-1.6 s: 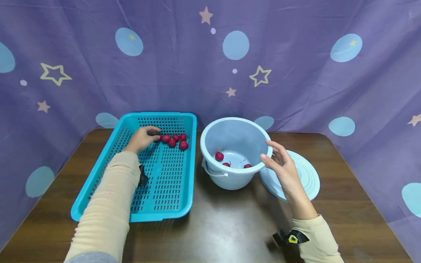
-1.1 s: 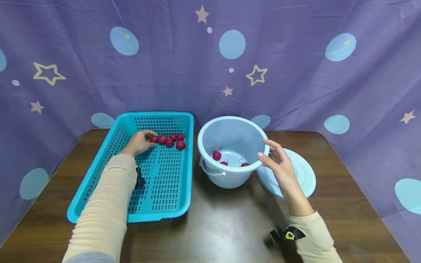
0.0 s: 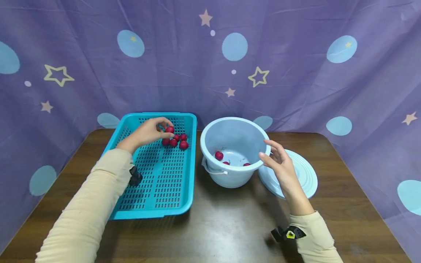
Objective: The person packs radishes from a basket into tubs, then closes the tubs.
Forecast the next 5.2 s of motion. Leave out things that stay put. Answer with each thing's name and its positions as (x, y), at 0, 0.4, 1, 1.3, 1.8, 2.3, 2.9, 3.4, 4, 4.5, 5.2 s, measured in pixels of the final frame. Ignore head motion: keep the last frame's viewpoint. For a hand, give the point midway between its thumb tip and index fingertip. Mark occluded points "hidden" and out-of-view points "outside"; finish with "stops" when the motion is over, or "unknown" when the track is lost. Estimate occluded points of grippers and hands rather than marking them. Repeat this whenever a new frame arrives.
red radish: (170, 130) (179, 127) (195, 127) (202, 129) (215, 134) (226, 146) (229, 152) hidden hidden hidden hidden
left hand: (169, 131) (178, 129) (194, 129) (201, 131) (214, 137) (225, 149) (228, 155) (228, 152) (207, 135) (188, 130) (172, 131)

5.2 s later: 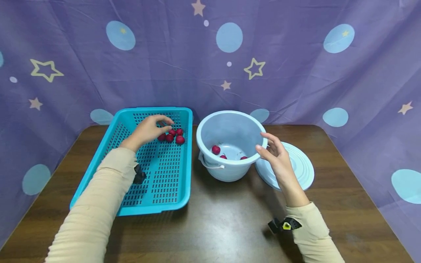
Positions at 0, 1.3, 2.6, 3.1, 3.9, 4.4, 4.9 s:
red radish: (162, 137) (162, 136) (178, 128) (192, 130) (218, 141) (230, 149) (233, 152)
left hand: (167, 126) (160, 135) (177, 128) (191, 131) (216, 144) (228, 150) (230, 152)

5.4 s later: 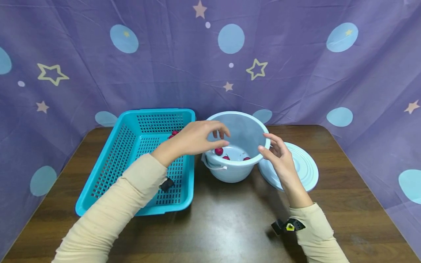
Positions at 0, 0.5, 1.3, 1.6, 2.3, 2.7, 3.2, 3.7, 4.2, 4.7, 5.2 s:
red radish: (172, 139) (172, 139) (172, 139) (172, 139) (172, 139) (173, 139) (173, 139) (173, 132) (176, 128) (185, 130) (201, 131)
left hand: (223, 142) (200, 126) (178, 125) (172, 127) (169, 135) (171, 139) (170, 140) (172, 133) (175, 129) (183, 131) (198, 133)

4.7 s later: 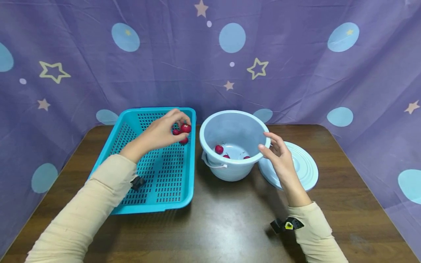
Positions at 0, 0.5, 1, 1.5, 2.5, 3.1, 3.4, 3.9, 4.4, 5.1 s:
red radish: (186, 129) (201, 129) (218, 134) (231, 144) hidden hidden hidden hidden hidden hidden
left hand: (184, 130) (199, 131) (215, 137) (227, 147) (231, 148) (209, 134) (197, 131) (186, 128) (181, 126) (181, 137)

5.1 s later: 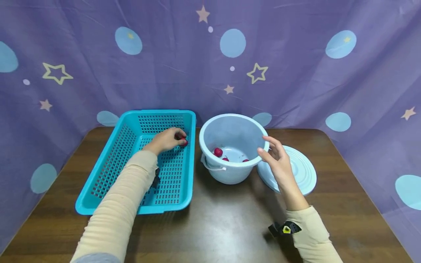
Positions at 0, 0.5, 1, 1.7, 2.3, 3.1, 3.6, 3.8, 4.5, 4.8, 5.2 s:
red radish: (184, 142) (183, 143) (183, 144) (183, 133) (190, 120) (209, 122) (223, 131) (225, 137) (227, 152) (227, 160) (227, 160)
left hand: (181, 139) (180, 141) (180, 143) (180, 132) (186, 120) (205, 122) (219, 132) (221, 138) (223, 144) (216, 132) (197, 122)

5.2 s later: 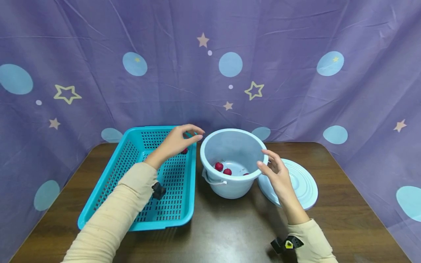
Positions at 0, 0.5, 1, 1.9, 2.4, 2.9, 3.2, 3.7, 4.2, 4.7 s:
red radish: (177, 150) (177, 150) (177, 150) (174, 151) (174, 153) (179, 148) (183, 145) (194, 141) (208, 145) (217, 156)
left hand: (198, 135) (180, 139) (174, 143) (172, 151) (172, 152) (177, 149) (181, 146) (192, 143) (207, 148) (215, 159)

